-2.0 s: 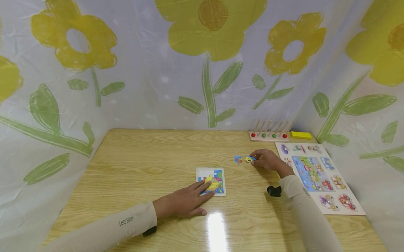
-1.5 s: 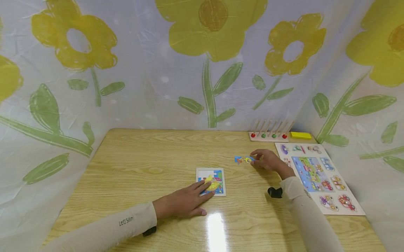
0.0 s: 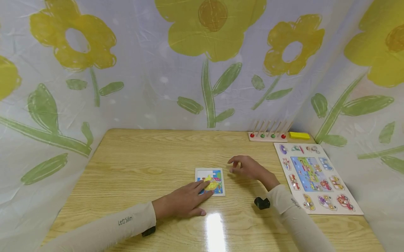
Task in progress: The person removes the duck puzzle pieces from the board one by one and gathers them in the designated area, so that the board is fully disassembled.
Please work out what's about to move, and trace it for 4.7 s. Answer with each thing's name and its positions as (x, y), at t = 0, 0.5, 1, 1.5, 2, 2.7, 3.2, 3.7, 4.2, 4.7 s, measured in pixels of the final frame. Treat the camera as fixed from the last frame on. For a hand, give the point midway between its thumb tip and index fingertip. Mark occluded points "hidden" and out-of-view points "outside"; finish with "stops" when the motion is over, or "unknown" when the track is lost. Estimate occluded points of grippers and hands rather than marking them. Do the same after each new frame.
right hand: (224, 166) (221, 169) (215, 171) (210, 174) (209, 177) (209, 177) (209, 175) (208, 175) (211, 173) (215, 172)

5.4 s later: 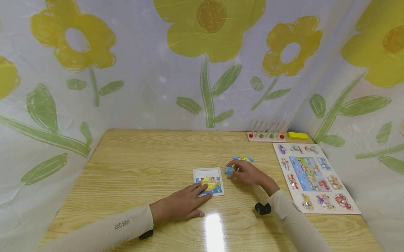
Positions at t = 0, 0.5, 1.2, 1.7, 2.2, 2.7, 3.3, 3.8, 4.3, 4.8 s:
blue and green corner puzzle piece: (229, 171) (236, 170) (247, 167) (255, 165) (258, 163) stops
right hand: (223, 170) (230, 168) (242, 164) (249, 163) (253, 160) (253, 159) (252, 159) (252, 157) (248, 156) (228, 162)

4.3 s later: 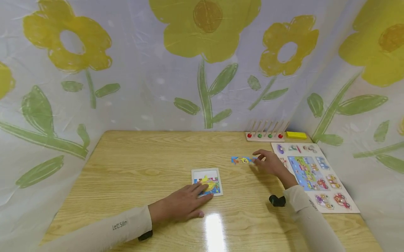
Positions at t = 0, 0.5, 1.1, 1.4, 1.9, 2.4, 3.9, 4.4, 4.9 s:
left hand: (205, 203) (212, 209) stops
right hand: (247, 157) (227, 163) (210, 170) (203, 173) (198, 178) (198, 180) (196, 181) (196, 181) (198, 177)

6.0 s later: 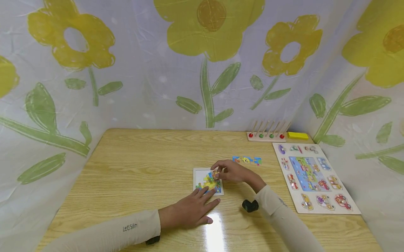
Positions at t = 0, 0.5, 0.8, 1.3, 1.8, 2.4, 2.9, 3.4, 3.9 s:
blue, green and orange edge puzzle piece: (212, 176) (219, 177) (222, 179) (230, 179) (236, 174) (236, 171) stops
right hand: (209, 172) (215, 173) (219, 175) (225, 175) (231, 171) stops

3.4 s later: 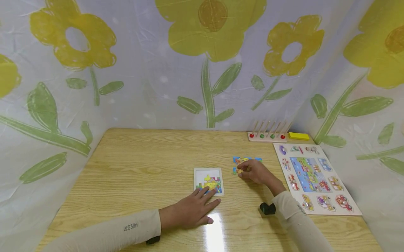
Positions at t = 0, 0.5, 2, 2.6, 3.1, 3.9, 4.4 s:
right hand: (233, 171) (233, 170) (214, 174) (206, 177) stops

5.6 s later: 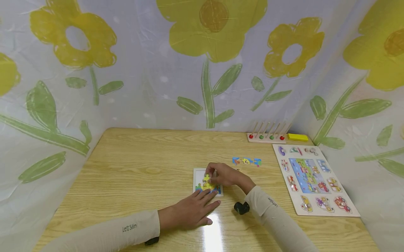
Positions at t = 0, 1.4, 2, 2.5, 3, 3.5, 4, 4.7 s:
yellow duck body puzzle piece: (207, 179) (207, 179) (210, 175) (215, 174) (219, 174) (223, 174) (230, 176) (238, 175)
right hand: (203, 177) (202, 180) (203, 176) (207, 173) (212, 172) (217, 170) (223, 171) (232, 171)

